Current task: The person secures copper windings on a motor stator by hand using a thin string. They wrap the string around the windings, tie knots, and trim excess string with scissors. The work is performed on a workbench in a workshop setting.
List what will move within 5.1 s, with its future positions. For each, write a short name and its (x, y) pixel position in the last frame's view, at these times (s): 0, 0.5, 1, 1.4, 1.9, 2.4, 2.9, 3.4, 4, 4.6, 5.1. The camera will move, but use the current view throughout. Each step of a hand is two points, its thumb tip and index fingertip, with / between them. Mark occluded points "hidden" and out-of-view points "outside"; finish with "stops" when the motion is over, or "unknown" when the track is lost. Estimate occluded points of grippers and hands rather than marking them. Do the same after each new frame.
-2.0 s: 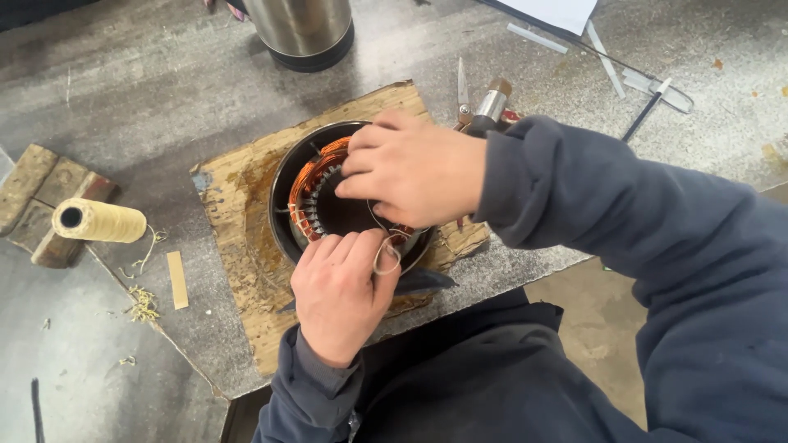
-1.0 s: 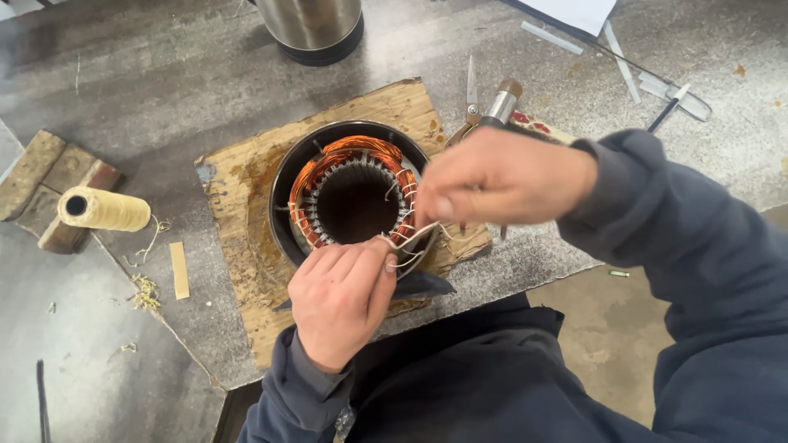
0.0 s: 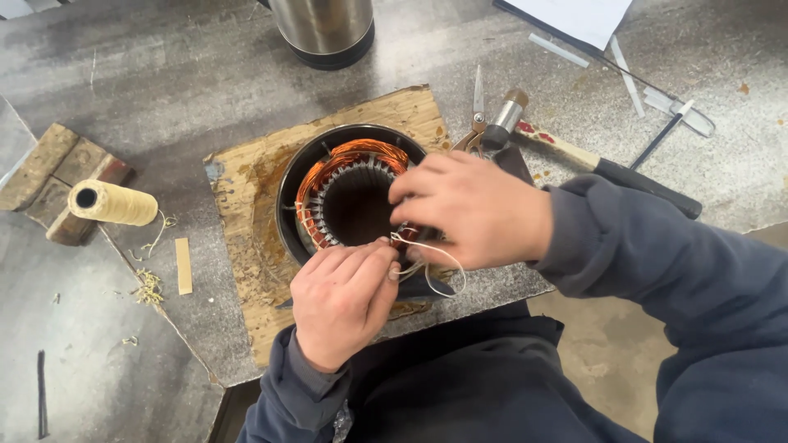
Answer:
thin cream lacing string: (428, 252) (421, 250) (429, 235) (426, 226) (411, 213) (407, 231) (397, 250) (427, 224) (439, 244) (394, 235) (441, 268)
left hand: (394, 262)/(393, 250) (393, 264)/(392, 253) (395, 262)/(395, 252) (392, 261)/(391, 250) (393, 266)/(392, 254) (396, 263)/(393, 253) (393, 268)/(389, 262) (394, 269)/(390, 256) (392, 266)/(390, 254) (394, 265)/(391, 253) (403, 282)/(400, 264)
right hand: (413, 245)/(402, 215) (436, 242)/(428, 236) (453, 192)/(453, 231) (474, 242)/(443, 247) (468, 173)/(453, 169) (431, 223)/(420, 217) (417, 241)/(418, 232) (466, 234)/(477, 250) (617, 318)/(517, 270) (401, 203)/(401, 196) (522, 331)/(513, 323)

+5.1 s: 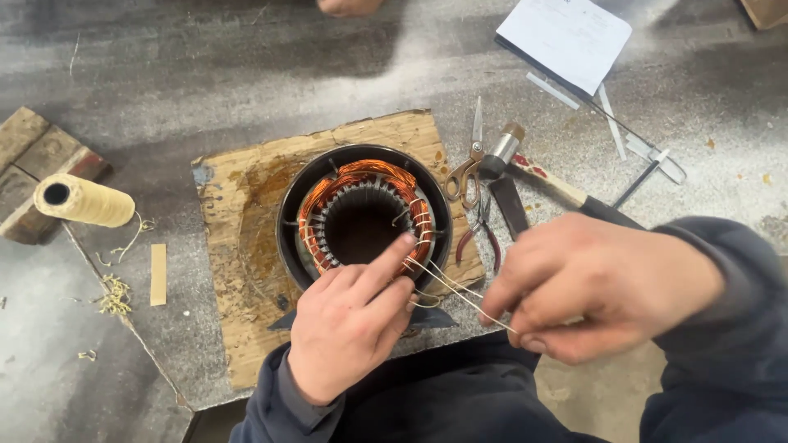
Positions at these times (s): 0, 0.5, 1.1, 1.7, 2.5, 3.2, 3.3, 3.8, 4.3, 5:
thin cream lacing string: (449, 285) (445, 293) (435, 263) (432, 246) (454, 234) (482, 262) (482, 262) (480, 264) (455, 259) (437, 246)
left hand: (407, 300)/(405, 281) (411, 300)/(426, 272) (404, 306)/(422, 278) (406, 307)/(417, 284) (409, 297)/(411, 285) (422, 251)/(429, 229) (431, 260)/(440, 244) (430, 260)/(438, 248) (424, 255)/(431, 242) (417, 264)/(426, 249)
right hand: (533, 348)/(523, 340) (423, 206)/(427, 210) (449, 253)/(453, 250) (450, 224)/(441, 228) (521, 218)/(492, 242) (613, 251)/(544, 278) (616, 275)/(540, 275) (526, 187)/(496, 194) (445, 242)/(437, 227) (447, 228)/(442, 221)

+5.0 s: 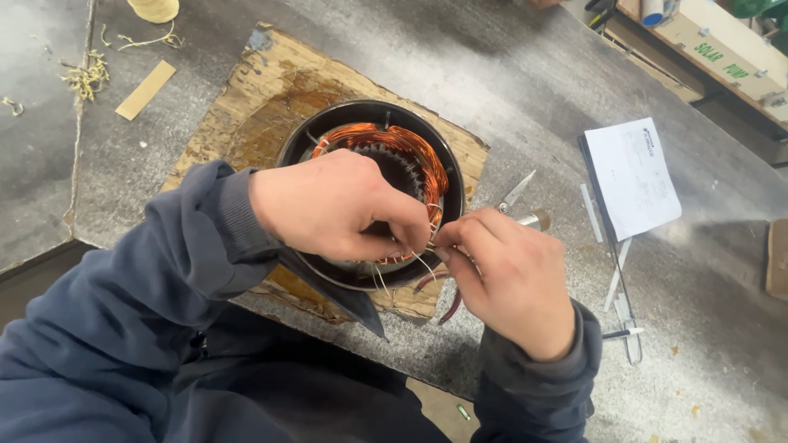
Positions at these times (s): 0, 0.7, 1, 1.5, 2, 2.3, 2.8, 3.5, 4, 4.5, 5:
thin cream lacing string: (427, 256) (425, 255) (429, 254) (426, 252) (431, 243) (435, 231) (427, 245) (451, 243) (462, 252) (474, 268) (480, 273)
left hand: (399, 257)/(417, 250) (390, 252)/(406, 251) (386, 249)/(410, 253) (384, 249)/(405, 254) (384, 251)/(403, 256) (384, 248)/(401, 254) (383, 253)/(403, 253) (383, 249)/(401, 252) (393, 255)/(411, 251) (395, 246)/(411, 233) (380, 251)/(408, 251)
right hand: (444, 248)/(446, 239) (435, 238)/(439, 231) (457, 253)/(462, 239) (441, 252)/(437, 239) (430, 254)/(435, 214) (448, 222)/(445, 222) (469, 260)/(433, 265) (503, 265)/(463, 250) (530, 304)/(483, 307) (580, 328)/(519, 316) (604, 344)/(538, 267)

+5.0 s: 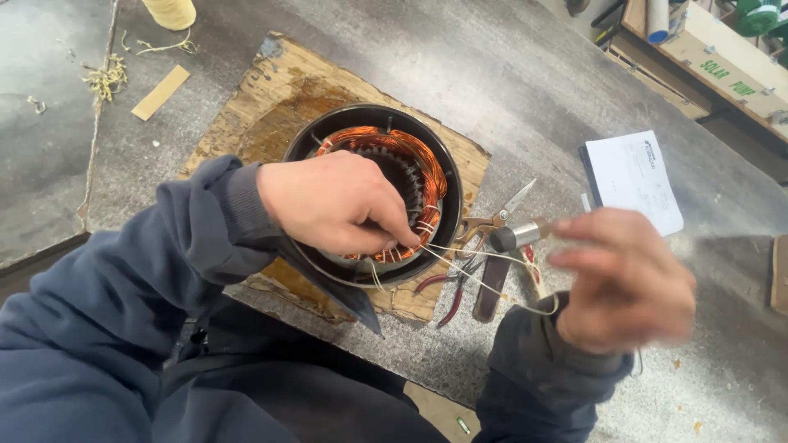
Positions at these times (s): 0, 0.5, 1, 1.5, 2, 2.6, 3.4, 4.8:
thin cream lacing string: (480, 268) (440, 263) (433, 256) (429, 251) (433, 242) (428, 240) (464, 235) (428, 248)
right hand: (595, 329)/(535, 259) (441, 240)/(425, 221) (437, 238)/(430, 224) (443, 247)/(440, 205) (451, 225)/(447, 215) (439, 226)/(440, 212) (538, 263)/(515, 254) (441, 231)/(430, 208)

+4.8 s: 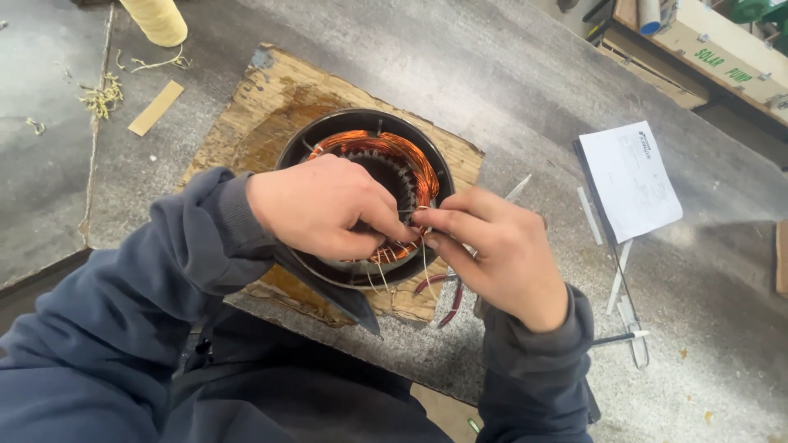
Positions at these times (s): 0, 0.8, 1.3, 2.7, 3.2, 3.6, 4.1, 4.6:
thin cream lacing string: (424, 250) (432, 247) (431, 247) (425, 233) (451, 237) (472, 228) (474, 248) (472, 249)
left hand: (370, 243)/(408, 243) (370, 244)/(411, 243) (374, 243)/(408, 243) (374, 249)/(409, 246) (378, 249)/(412, 241) (378, 248)/(412, 240) (398, 217)/(404, 207) (401, 214)/(406, 204)
right hand: (435, 233)/(423, 210) (431, 231)/(440, 220) (429, 232)/(451, 216) (444, 234)/(438, 213) (479, 268)/(478, 258) (571, 259)/(525, 244) (570, 309)/(526, 287) (548, 320)/(513, 283)

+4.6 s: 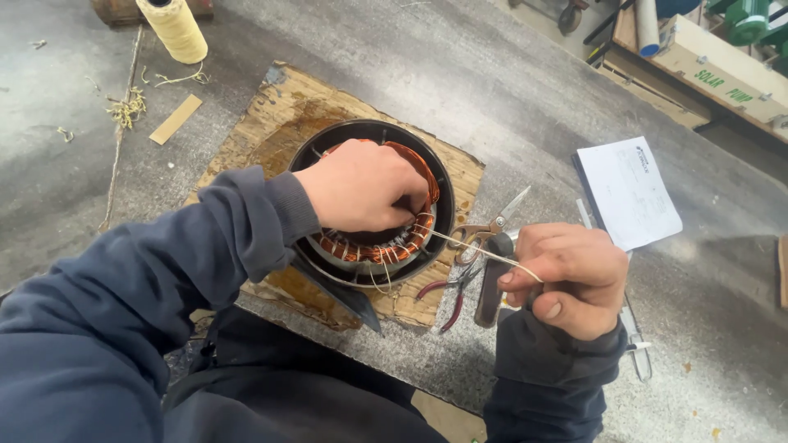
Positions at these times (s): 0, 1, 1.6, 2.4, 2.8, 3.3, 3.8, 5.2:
thin cream lacing string: (474, 247) (465, 238) (465, 236) (467, 212) (462, 247) (456, 243) (447, 221) (431, 205)
left hand: (407, 216)/(412, 207) (399, 203)/(401, 195) (396, 204)/(393, 200) (413, 205)/(407, 195) (408, 217)/(411, 204) (414, 209)/(414, 197) (431, 200)/(430, 187) (420, 201)/(428, 191)
right hand: (545, 311)/(513, 278) (499, 273)/(495, 255) (496, 269)/(491, 256) (494, 221)/(466, 203) (476, 230)/(455, 215) (477, 235)/(460, 213) (465, 227)/(453, 193) (439, 220)/(439, 213)

